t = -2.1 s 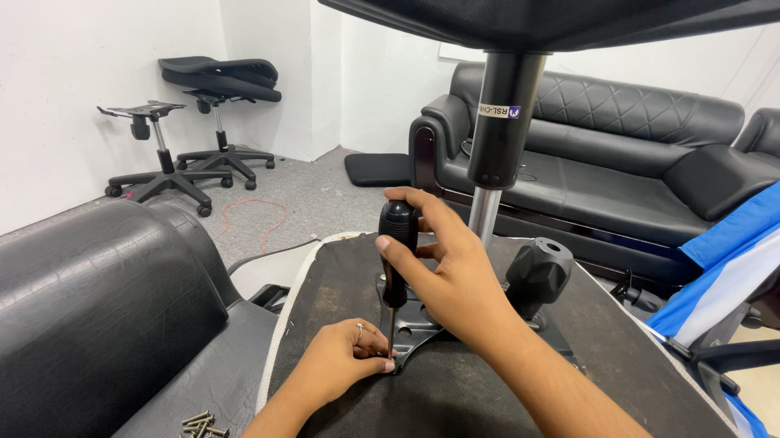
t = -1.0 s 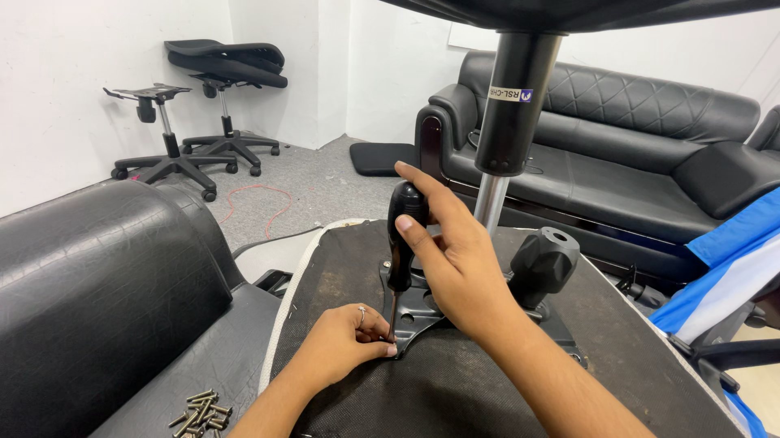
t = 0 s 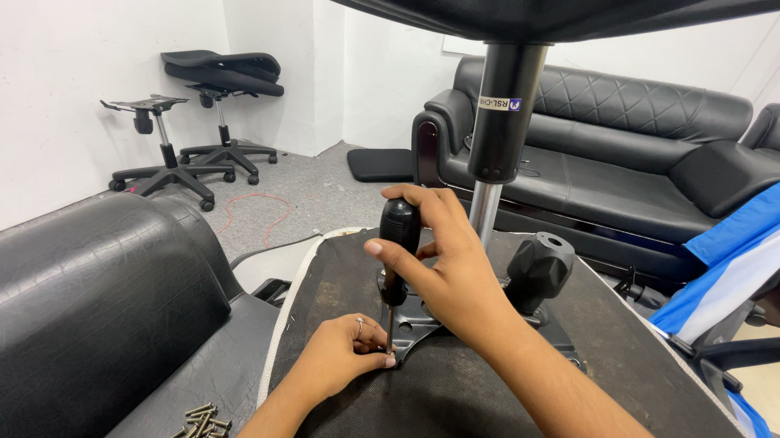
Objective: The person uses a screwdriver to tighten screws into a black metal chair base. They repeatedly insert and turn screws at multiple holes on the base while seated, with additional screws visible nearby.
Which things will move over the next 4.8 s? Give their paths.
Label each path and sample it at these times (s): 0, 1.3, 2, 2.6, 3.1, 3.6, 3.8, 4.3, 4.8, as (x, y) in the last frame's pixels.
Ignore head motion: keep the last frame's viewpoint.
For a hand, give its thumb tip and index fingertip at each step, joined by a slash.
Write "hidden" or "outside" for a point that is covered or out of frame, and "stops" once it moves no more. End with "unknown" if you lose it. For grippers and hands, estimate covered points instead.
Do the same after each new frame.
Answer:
right hand: (371, 245)/(384, 192) (388, 236)/(399, 203) (391, 236)/(400, 208) (391, 244)/(398, 206) (390, 253)/(400, 198) (396, 248)/(400, 204) (399, 234)/(399, 203) (395, 249)/(405, 205) (392, 252)/(397, 204)

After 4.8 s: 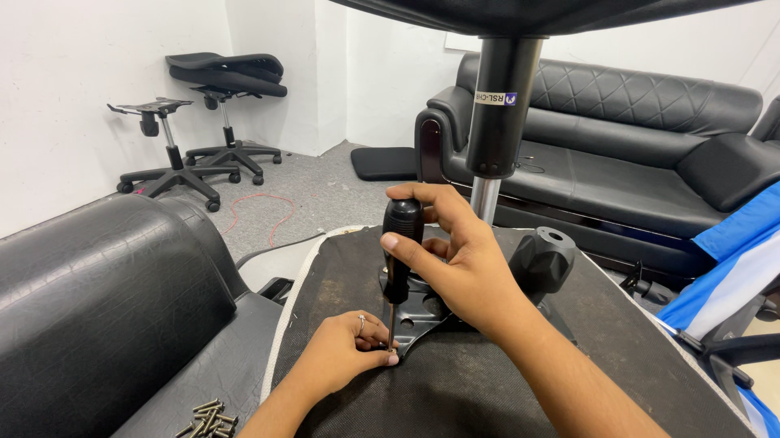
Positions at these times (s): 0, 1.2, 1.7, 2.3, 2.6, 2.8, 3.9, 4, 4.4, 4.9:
black-handled screwdriver: (399, 266) (399, 260) (400, 259) (402, 259) (407, 259) (403, 259) (411, 256) (402, 258) stops
right hand: (390, 245)/(394, 198) (400, 234)/(397, 176) (394, 242)/(399, 181) (400, 230)/(392, 179) (399, 223)/(399, 186) (401, 223)/(395, 171) (397, 236)/(406, 180) (398, 241)/(394, 178) (386, 243)/(391, 192) (408, 222)/(397, 176)

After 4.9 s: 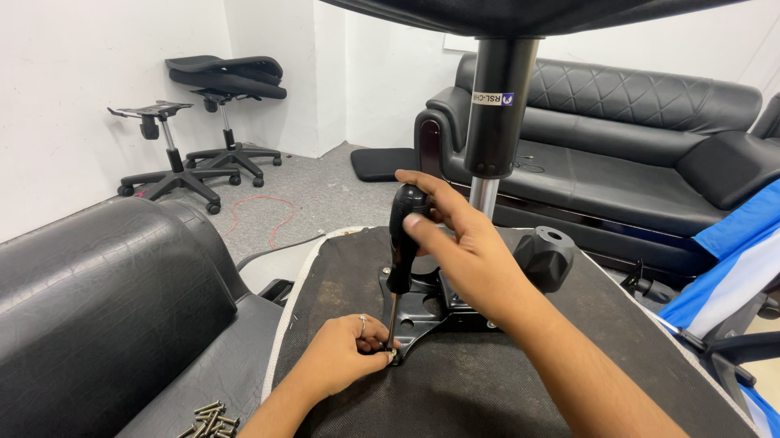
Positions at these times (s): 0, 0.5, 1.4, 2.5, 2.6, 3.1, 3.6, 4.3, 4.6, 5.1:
right hand: (408, 223)/(397, 176) (413, 217)/(403, 171) (391, 237)/(399, 189) (395, 237)/(398, 189) (395, 232)/(399, 190) (386, 238)/(386, 200) (412, 219)/(406, 179) (412, 216)/(406, 183) (409, 215)/(408, 186) (396, 221)/(398, 190)

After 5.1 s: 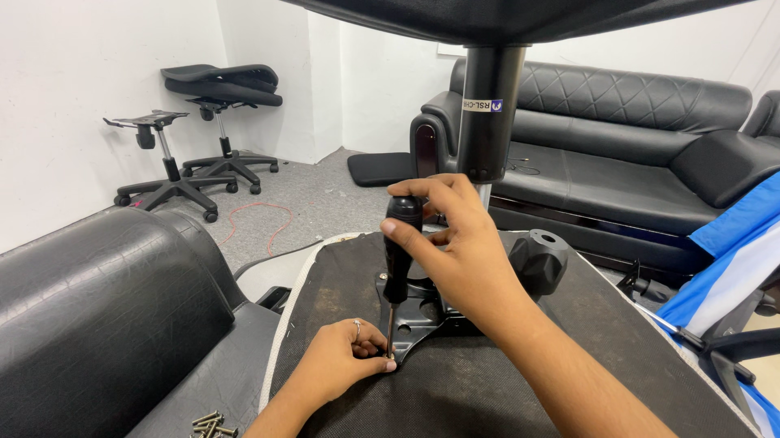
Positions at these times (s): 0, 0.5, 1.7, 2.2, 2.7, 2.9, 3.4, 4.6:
right hand: (389, 226)/(391, 196) (394, 224)/(390, 194) (391, 233)/(393, 194) (404, 229)/(396, 190) (404, 228)/(396, 192) (394, 232)/(398, 198) (395, 235)/(393, 198) (411, 223)/(399, 194)

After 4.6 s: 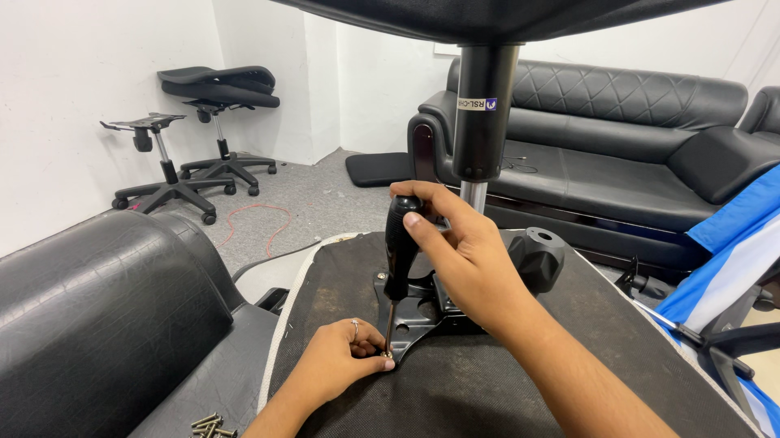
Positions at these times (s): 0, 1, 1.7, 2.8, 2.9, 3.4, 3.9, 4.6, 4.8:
right hand: (408, 221)/(396, 192) (395, 225)/(400, 192) (408, 226)/(405, 194) (394, 233)/(391, 191) (394, 234)/(391, 184) (380, 249)/(388, 192) (388, 240)/(390, 194) (390, 239)/(396, 195) (401, 231)/(403, 195)

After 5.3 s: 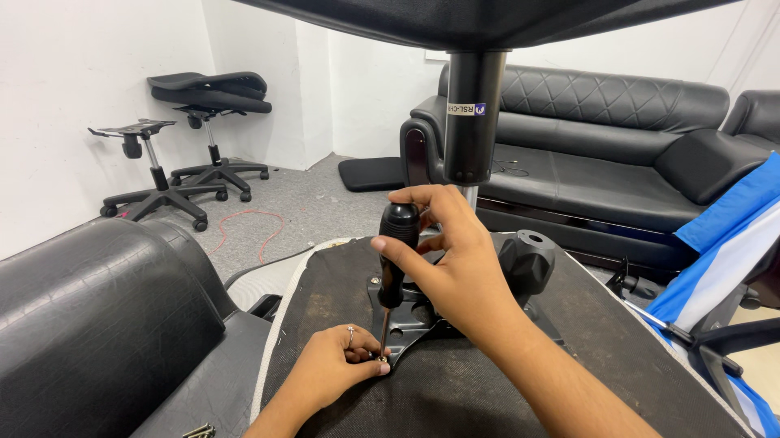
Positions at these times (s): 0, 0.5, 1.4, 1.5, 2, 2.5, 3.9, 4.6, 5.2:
right hand: (380, 244)/(393, 205) (374, 249)/(382, 205) (386, 247)/(379, 185) (381, 248)/(374, 191) (391, 234)/(388, 191) (383, 239)/(387, 201) (386, 242)/(374, 201) (385, 244)/(373, 204) (381, 254)/(376, 198)

